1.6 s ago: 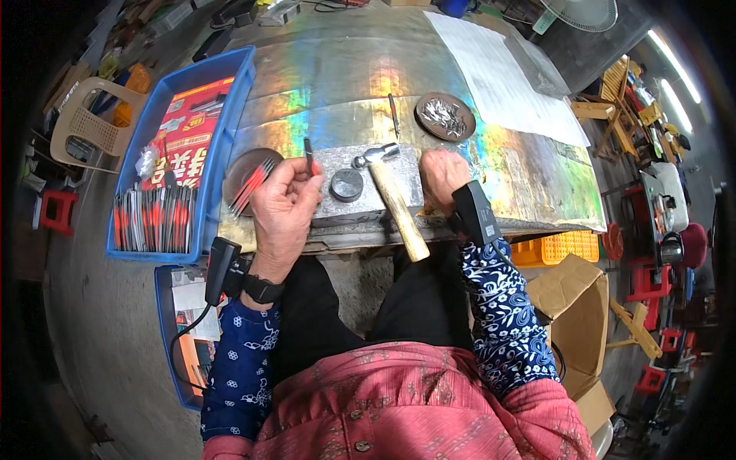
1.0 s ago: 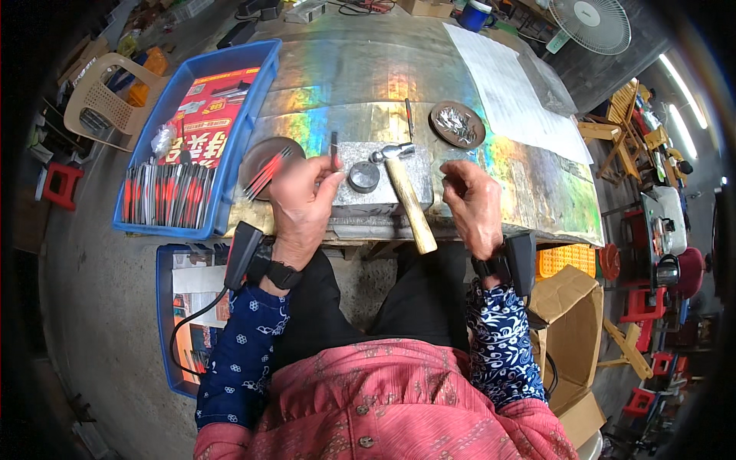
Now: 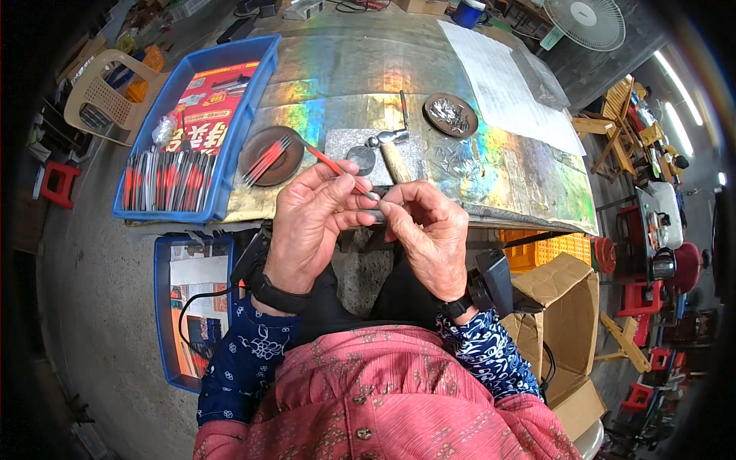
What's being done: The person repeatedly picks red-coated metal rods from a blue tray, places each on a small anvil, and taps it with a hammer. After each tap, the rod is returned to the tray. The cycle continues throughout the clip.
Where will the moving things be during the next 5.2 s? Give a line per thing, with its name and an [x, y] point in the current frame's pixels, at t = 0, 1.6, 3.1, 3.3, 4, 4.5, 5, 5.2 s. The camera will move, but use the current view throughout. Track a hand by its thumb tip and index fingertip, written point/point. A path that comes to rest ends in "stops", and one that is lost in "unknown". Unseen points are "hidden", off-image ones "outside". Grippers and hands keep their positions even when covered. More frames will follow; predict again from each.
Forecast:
ball-peen hammer with wooden handle: [398, 167] [394, 165] [423, 121] [472, 95] [420, 117] [430, 140] [413, 163] [404, 162]
red-coated metal rod: [331, 164] hidden [371, 138] [371, 137] [372, 139] [354, 124] [287, 134] [267, 140]
right hand: [386, 207]/[385, 202] [401, 208]/[413, 177] [465, 175]/[470, 143] [491, 166]/[499, 125] [469, 154]/[466, 125] [455, 178]/[456, 156] [430, 200]/[434, 169] [416, 200]/[424, 170]

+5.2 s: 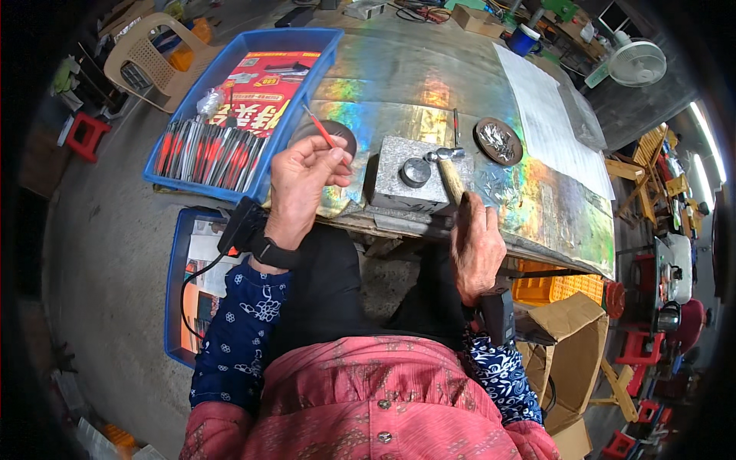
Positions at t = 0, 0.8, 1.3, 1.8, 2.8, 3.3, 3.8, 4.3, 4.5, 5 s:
red-coated metal rod: [324, 133] [319, 149] hidden hidden hidden hidden hidden hidden hidden hidden
red-coated metal rod: hidden hidden hidden hidden [250, 123] [370, 149] [394, 157] [394, 168] [393, 175] [391, 176]
left hand: [337, 148]/[343, 142] [314, 165]/[315, 162] [223, 163]/[219, 156] [214, 159]/[213, 155] [252, 144]/[250, 135] [384, 161]/[385, 150] [395, 176]/[389, 166] [406, 184]/[411, 177] stops
right hand: [457, 219]/[470, 192] [449, 223]/[466, 194] [448, 222]/[467, 193] [481, 202]/[487, 198] [484, 197]/[487, 196] [485, 201]/[489, 198] [476, 204]/[478, 199] [442, 226]/[438, 218] [435, 230]/[438, 218] [431, 232]/[436, 220]

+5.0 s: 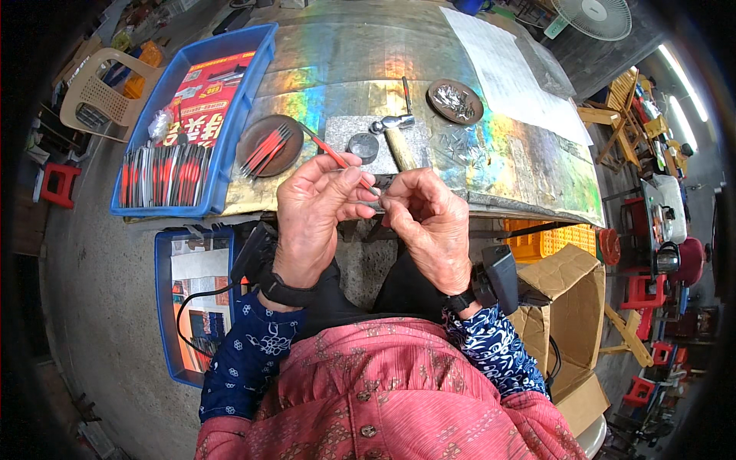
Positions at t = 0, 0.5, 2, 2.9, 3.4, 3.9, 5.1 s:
ball-peen hammer with wooden handle: [401, 152] [401, 152] [400, 153] [401, 153] [463, 113] [546, 76] [431, 143]
red-coated metal rod: [336, 158] [332, 160] [344, 116] [357, 126] [374, 127] [376, 128] [325, 99]
left hand: [350, 169]/[356, 159] [349, 173]/[354, 165] [355, 130]/[355, 123] [360, 136]/[358, 129] [366, 140]/[364, 130] [368, 141]/[366, 130] [332, 122]/[330, 112]
right hand: [389, 207]/[391, 194] [388, 199]/[393, 198] [406, 200]/[420, 163] [410, 199]/[419, 164] [470, 162]/[478, 137] [511, 147]/[518, 102] [453, 179]/[456, 155]

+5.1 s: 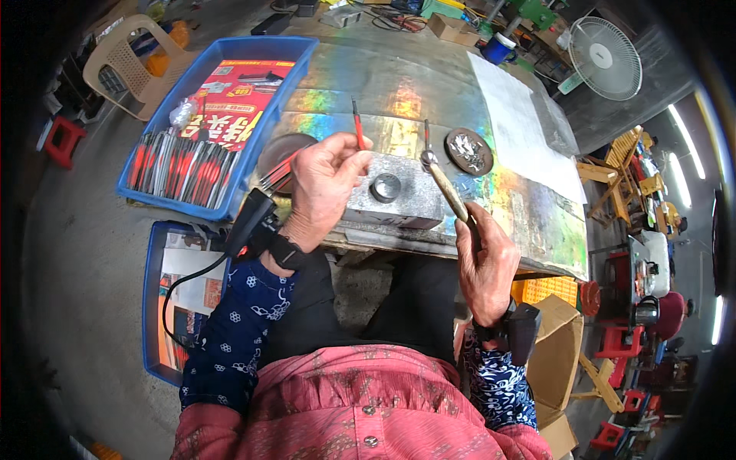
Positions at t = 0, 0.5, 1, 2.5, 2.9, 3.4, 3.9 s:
ball-peen hammer with wooden handle: [447, 191] [427, 196] [419, 195] [429, 203] stops
red-coated metal rod: [359, 131] [290, 166] hidden [288, 177] stops
red-coated metal rod: hidden hidden hidden hidden [205, 140] [307, 147] [330, 159]
left hand: [363, 156]/[362, 146] [282, 180]/[283, 173] [274, 174]/[277, 167] [188, 163]/[182, 160] [211, 149]/[210, 142] [316, 161]/[320, 152] [337, 167]/[341, 159]
right hand: [462, 228]/[469, 207] [431, 238]/[446, 205] [426, 235]/[442, 207] [450, 204]/[452, 193] [443, 191]/[447, 191] [446, 188]/[449, 186] [448, 192]/[452, 193]

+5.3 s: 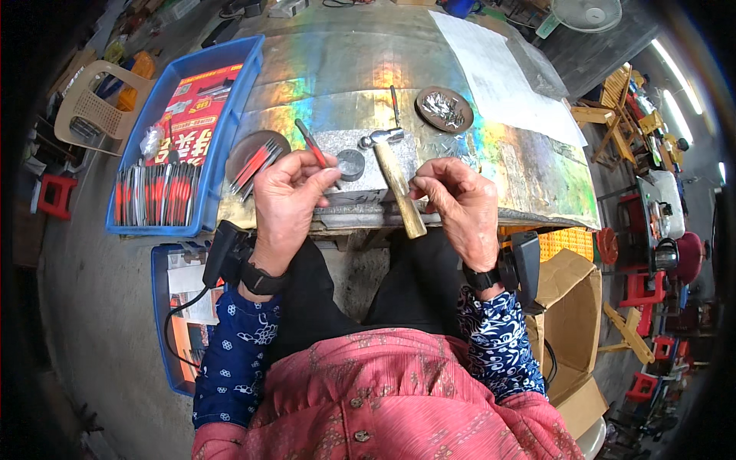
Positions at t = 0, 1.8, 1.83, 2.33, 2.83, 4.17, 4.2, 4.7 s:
ball-peen hammer with wooden handle: [394, 179] [394, 179] [394, 179] [390, 167] [390, 166] [419, 122] stops
red-coated metal rod: [316, 152] [312, 179] [311, 177] [317, 134] [321, 135] [362, 141] stops
left hand: [333, 170]/[333, 159] [329, 186]/[335, 176] [328, 185]/[334, 175] [337, 147]/[336, 142] [337, 149]/[338, 143] [355, 158]/[351, 145] stops
right hand: [420, 180]/[419, 173] [365, 206]/[371, 206] [364, 206]/[370, 206] [400, 211]/[411, 179] [397, 212]/[409, 178] [453, 177]/[452, 141] [454, 176]/[453, 139] [456, 170]/[455, 144]

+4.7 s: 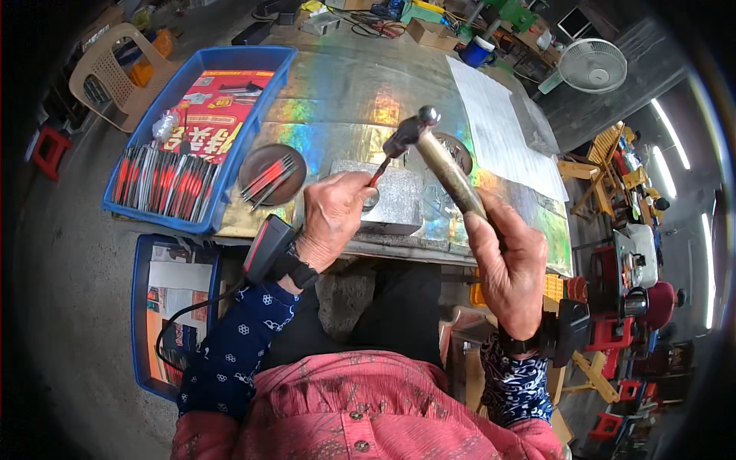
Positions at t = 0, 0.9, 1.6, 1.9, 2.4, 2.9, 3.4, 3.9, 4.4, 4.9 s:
ball-peen hammer with wooden handle: [446, 172] [412, 202] [401, 202] [401, 202] [410, 210] stops
red-coated metal rod: [377, 176] [270, 174] hidden hidden hidden hidden hidden hidden hidden hidden
red-coated metal rod: hidden hidden hidden hidden hidden hidden [232, 166] [332, 174] [330, 174] [339, 196]
left hand: [370, 190]/[369, 178] [264, 190]/[265, 188] [205, 177]/[207, 168] [178, 190]/[168, 182] [170, 188]/[160, 183] [165, 175]/[158, 170] [240, 175]/[247, 163] [337, 184]/[339, 173] [343, 196]/[342, 185] [352, 209]/[357, 200]
right hand: [469, 218]/[469, 196] [424, 241]/[433, 209] [411, 240]/[424, 209] [412, 238]/[424, 209] [433, 218]/[438, 211] [431, 201]/[430, 190] [427, 192]/[429, 188] [426, 200]/[433, 194] [426, 209]/[427, 201] [386, 246]/[382, 235]

